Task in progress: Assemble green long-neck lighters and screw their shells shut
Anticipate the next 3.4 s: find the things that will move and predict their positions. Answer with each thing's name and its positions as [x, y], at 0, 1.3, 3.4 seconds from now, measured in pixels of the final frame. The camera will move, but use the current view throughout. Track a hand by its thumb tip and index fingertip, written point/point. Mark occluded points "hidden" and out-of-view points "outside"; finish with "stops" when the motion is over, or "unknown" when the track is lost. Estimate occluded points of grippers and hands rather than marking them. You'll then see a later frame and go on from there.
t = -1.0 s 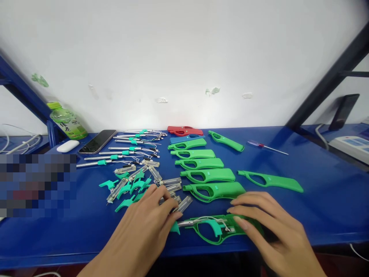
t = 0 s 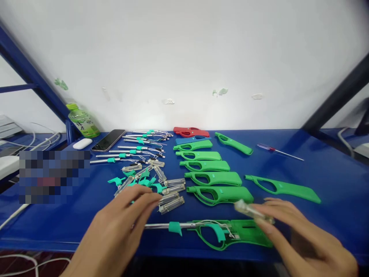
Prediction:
left hand: [158, 204]/[165, 198] [150, 199]/[145, 207] [218, 195]/[204, 219]

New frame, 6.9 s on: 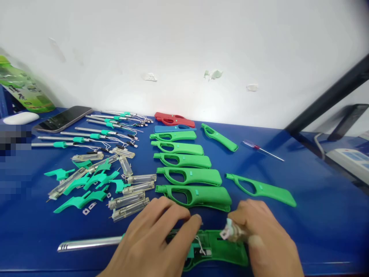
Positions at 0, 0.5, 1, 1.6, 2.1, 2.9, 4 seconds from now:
clear plastic fuel tank: [236, 231] [219, 229] [217, 230] [218, 230] [220, 237] [220, 236] [216, 226]
green lighter body with long metal neck: [200, 248] [200, 248] [200, 249] [201, 249] [201, 251] [202, 251] [189, 248]
small metal valve lever: [225, 233] [205, 228] [203, 229] [204, 229] hidden hidden hidden
left hand: [179, 224]/[200, 220] [181, 224]/[199, 224] [182, 232]/[198, 228] [184, 231]/[199, 227] [181, 226]/[199, 229] [181, 230]/[198, 231] [127, 239]/[157, 237]
right hand: [239, 229]/[232, 242] [227, 220]/[224, 238] [224, 225]/[220, 237] [224, 224]/[218, 232] [220, 234]/[215, 235] [221, 230]/[214, 234] [214, 231]/[208, 219]

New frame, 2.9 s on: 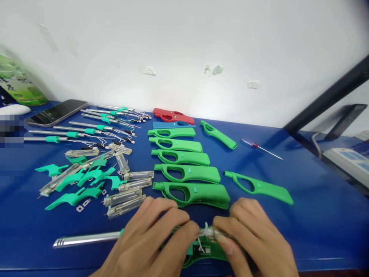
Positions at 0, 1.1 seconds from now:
clear plastic fuel tank: [218, 233] [214, 224]
green lighter body with long metal neck: [199, 249] [186, 245]
left hand: [179, 228]/[196, 229] [123, 237]/[153, 235]
right hand: [219, 227]/[212, 231] [212, 229]/[206, 217]

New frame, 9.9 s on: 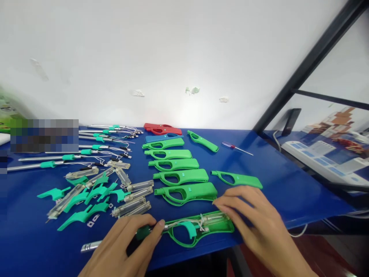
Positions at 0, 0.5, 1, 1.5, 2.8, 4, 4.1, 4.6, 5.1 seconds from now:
green lighter shell cover half: [238, 179] [236, 179] [247, 186] [250, 188] [198, 230] stops
right hand: [227, 204]/[217, 204] [234, 182]/[230, 168] [245, 186]/[243, 178] [246, 190]/[248, 185] [198, 243]/[197, 216] [201, 239]/[197, 217] [201, 238]/[197, 216] [201, 234]/[196, 218] [203, 236]/[194, 216]

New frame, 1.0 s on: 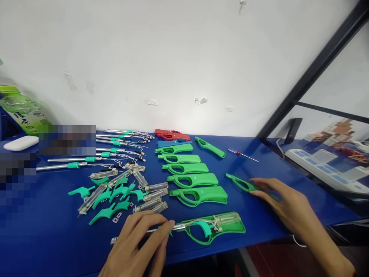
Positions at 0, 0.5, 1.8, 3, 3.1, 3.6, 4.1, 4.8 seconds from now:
green lighter body with long metal neck: hidden [203, 231] [203, 231] [204, 231] [204, 231] [204, 231] [203, 234] [202, 239]
green lighter shell cover half: [255, 190] [257, 193] [215, 227] [215, 227] [215, 227] [214, 227] [214, 229] [214, 233]
right hand: [254, 191]/[251, 183] [254, 195]/[255, 191] [216, 239]/[212, 216] [217, 237]/[211, 217] [216, 237]/[211, 217] [216, 233]/[210, 218] [219, 235]/[209, 216] [218, 238]/[209, 219]

